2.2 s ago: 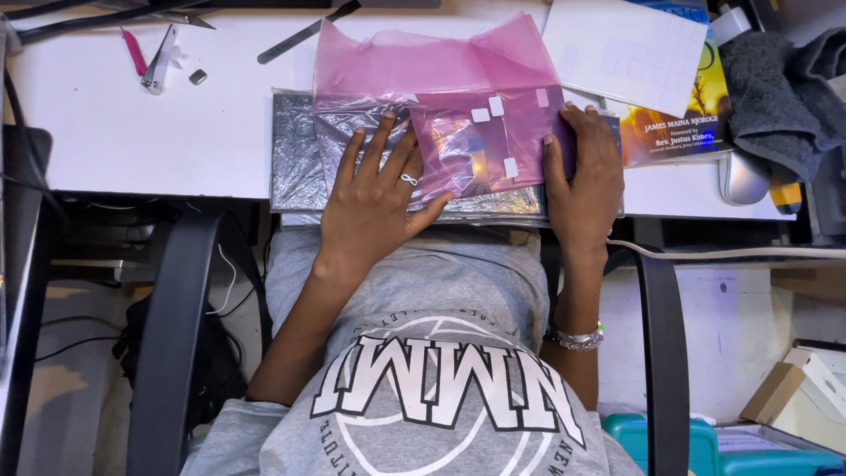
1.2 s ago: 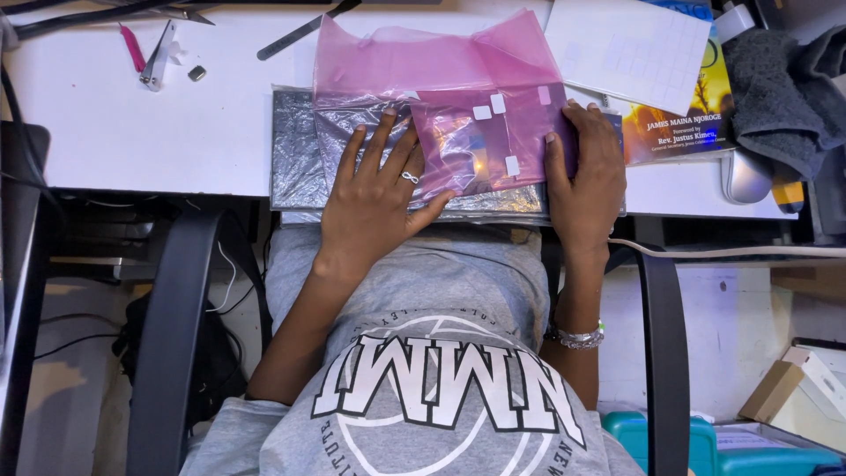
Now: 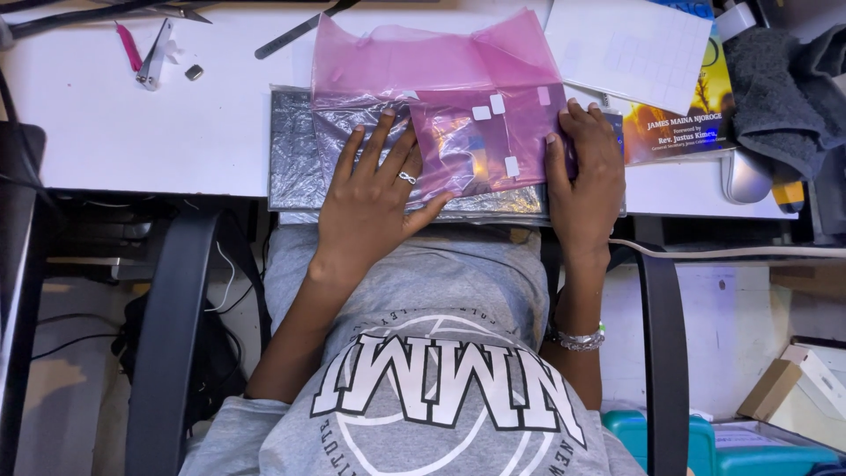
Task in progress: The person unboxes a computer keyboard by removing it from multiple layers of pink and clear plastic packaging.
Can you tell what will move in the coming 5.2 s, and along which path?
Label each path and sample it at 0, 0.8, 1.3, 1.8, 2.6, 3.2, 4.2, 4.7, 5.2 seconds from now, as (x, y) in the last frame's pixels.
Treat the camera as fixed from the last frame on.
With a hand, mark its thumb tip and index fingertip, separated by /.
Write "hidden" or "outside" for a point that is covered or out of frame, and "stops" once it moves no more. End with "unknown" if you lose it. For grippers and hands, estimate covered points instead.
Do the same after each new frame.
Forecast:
pink plastic packaging bag: (444, 107) (405, 144) stops
left hand: (451, 191)/(421, 145) (448, 155)/(423, 85) (466, 162)/(456, 150) (451, 158)/(449, 161) (460, 142)/(449, 144) (471, 148)/(450, 145) (463, 137)/(441, 155) (463, 134)/(442, 145) (463, 135)/(439, 153)
right hand: (549, 134)/(559, 117) (519, 162)/(526, 170) (479, 154)/(484, 154) stops

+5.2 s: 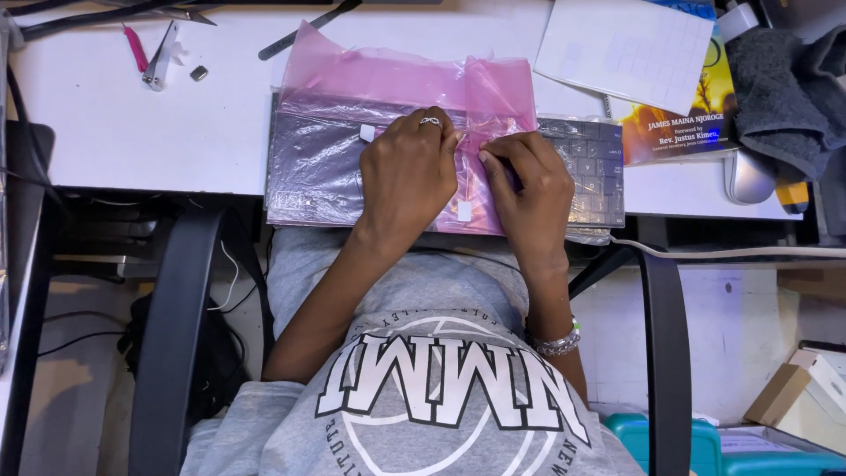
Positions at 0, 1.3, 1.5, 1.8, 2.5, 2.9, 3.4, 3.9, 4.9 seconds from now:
left hand: (464, 134)/(440, 152) (493, 155)/(477, 122) (481, 143)/(468, 130) (472, 141)/(457, 142) (474, 139)/(452, 146) (450, 119)/(443, 126) (436, 118)/(439, 120) (451, 155)/(434, 159) (447, 155)/(432, 158)
right hand: (483, 150)/(485, 152) (486, 153)/(486, 151) (484, 152)/(485, 151) (484, 150)/(480, 137) (488, 158)/(475, 140) (471, 155)/(467, 132) (460, 139)/(461, 142) (460, 144)/(463, 142) (457, 173)/(454, 170)

